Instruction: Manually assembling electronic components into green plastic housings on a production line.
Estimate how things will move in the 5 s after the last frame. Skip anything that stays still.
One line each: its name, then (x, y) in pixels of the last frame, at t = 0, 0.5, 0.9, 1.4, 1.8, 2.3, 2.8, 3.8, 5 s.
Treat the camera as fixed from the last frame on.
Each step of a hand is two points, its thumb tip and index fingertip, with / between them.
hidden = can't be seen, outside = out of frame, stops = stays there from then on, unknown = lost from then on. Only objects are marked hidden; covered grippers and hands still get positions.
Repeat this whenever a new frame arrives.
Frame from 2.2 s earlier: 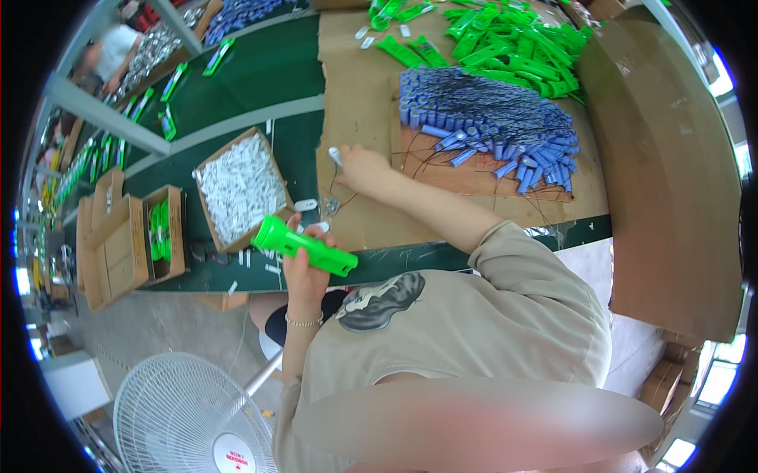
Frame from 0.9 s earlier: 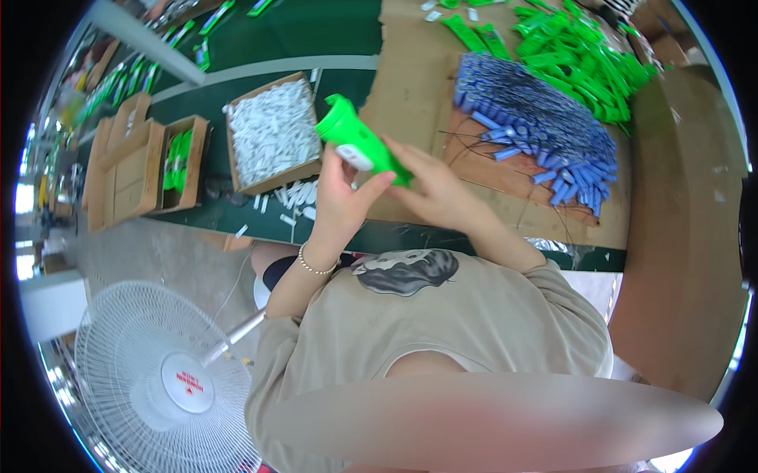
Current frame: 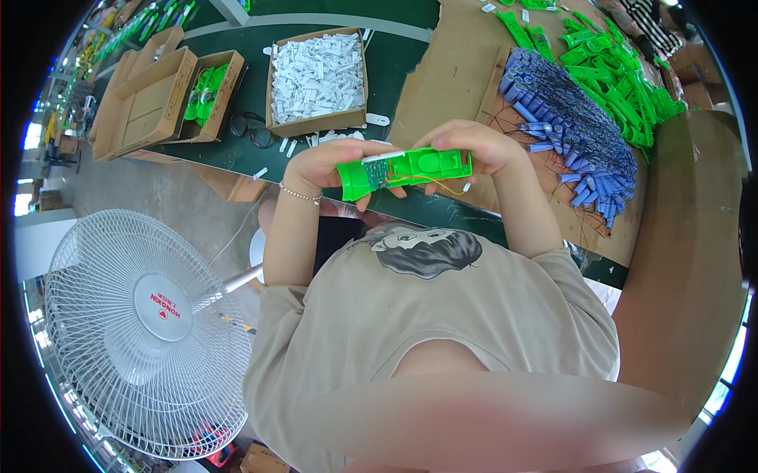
green flashlight housing half: (405, 170) (383, 148) (364, 137) (364, 162) (383, 169) (397, 185) (393, 174) (405, 201) (367, 180)
white oblong end plate: (467, 187) (449, 200) (466, 191) (488, 179) (462, 167) (393, 189) (414, 146) (391, 172) (354, 137)
left hand: (367, 142)/(407, 157) (362, 182)/(389, 144) (361, 185)/(365, 131) (360, 197)/(374, 157) (387, 198)/(388, 160) (405, 203)/(394, 173) (386, 196)/(394, 164) (397, 200)/(359, 160) (378, 198)/(369, 168)
right hand: (437, 142)/(412, 162) (427, 193)/(389, 160) (461, 166)/(441, 140) (479, 189)/(475, 177) (448, 177)/(448, 169) (392, 198)/(395, 188) (421, 150)/(415, 137) (404, 181)/(398, 148) (388, 201)/(396, 197)

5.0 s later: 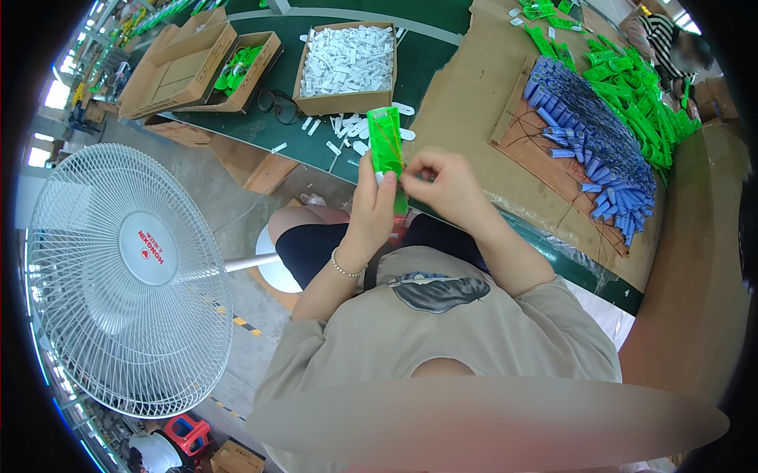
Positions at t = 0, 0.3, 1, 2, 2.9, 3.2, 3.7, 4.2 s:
green flashlight housing half: (387, 157) (388, 158) (399, 167) (430, 127) (341, 147) (337, 146) (335, 122) (387, 116)
white oblong end plate: (379, 112) (384, 117) (397, 122) hidden hidden hidden hidden hidden
blue battery with wires: hidden hidden hidden (438, 118) (337, 137) (333, 135) (332, 117) (387, 111)
small white plastic slider: hidden hidden hidden hidden hidden hidden (375, 79) (427, 73)
left hand: (396, 176)/(390, 147) (397, 174)/(393, 149) (408, 189)/(406, 158) (435, 142)/(434, 110) (346, 146)/(347, 141) (335, 143)/(338, 136) (346, 120)/(334, 105) (399, 116)/(384, 97)
right hand: (406, 182)/(414, 180) (411, 194)/(419, 188) (546, 109)/(548, 112) (447, 113)/(451, 94) (383, 70)/(387, 69) (401, 72)/(404, 71) (377, 88)/(375, 80) (421, 87)/(419, 76)

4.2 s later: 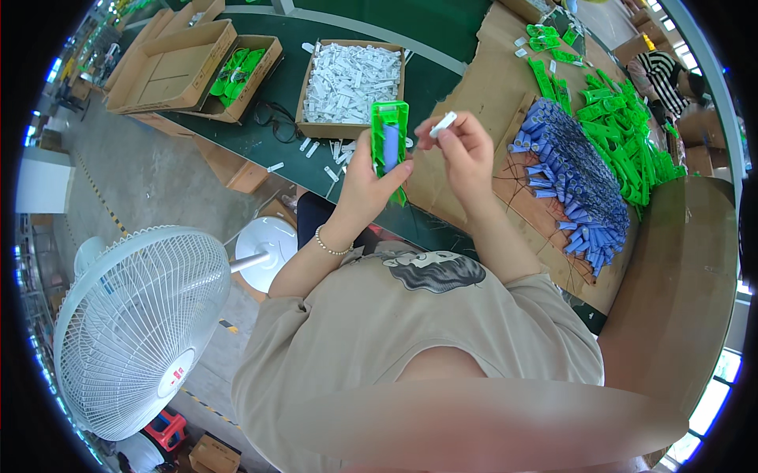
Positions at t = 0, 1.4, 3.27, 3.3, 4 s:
green flashlight housing half: (390, 151) (414, 184) (456, 23) stops
blue battery with wires: (391, 145) (423, 171) (457, 25) stops
small white plastic slider: (443, 124) (424, 145) hidden hidden hidden
green flashlight housing half: hidden hidden (604, 91) (604, 91) (576, 97)
left hand: (407, 162)/(394, 138) (421, 189)/(424, 176) (386, 215)/(398, 205) (386, 215)/(398, 205) (383, 223)/(392, 209)
right hand: (434, 137)/(434, 126) (438, 153)/(442, 151) (614, 91)/(608, 96) (617, 95)/(611, 99) (572, 118)/(573, 120)

